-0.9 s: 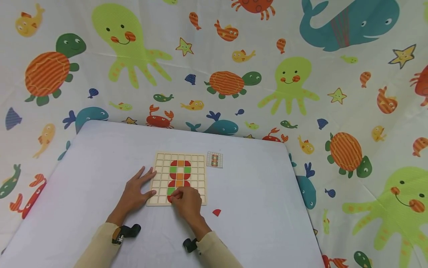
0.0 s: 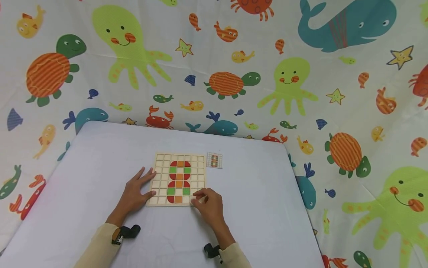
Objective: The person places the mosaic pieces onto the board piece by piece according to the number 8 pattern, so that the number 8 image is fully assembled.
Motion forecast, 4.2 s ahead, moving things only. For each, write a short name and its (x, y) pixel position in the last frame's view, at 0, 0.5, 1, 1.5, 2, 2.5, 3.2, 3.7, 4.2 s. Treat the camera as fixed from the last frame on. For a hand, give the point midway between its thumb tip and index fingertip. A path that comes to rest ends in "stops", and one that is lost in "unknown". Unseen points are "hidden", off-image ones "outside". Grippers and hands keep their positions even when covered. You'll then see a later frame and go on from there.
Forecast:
red quarter-circle mosaic piece: (216, 213) (216, 213) (216, 213) (216, 208) (206, 200) (199, 198) (189, 197) (187, 198) (185, 200)
right hand: (189, 199) (211, 206) (211, 215) (214, 206) (202, 200) (195, 199) (184, 197) (182, 198) (181, 200)

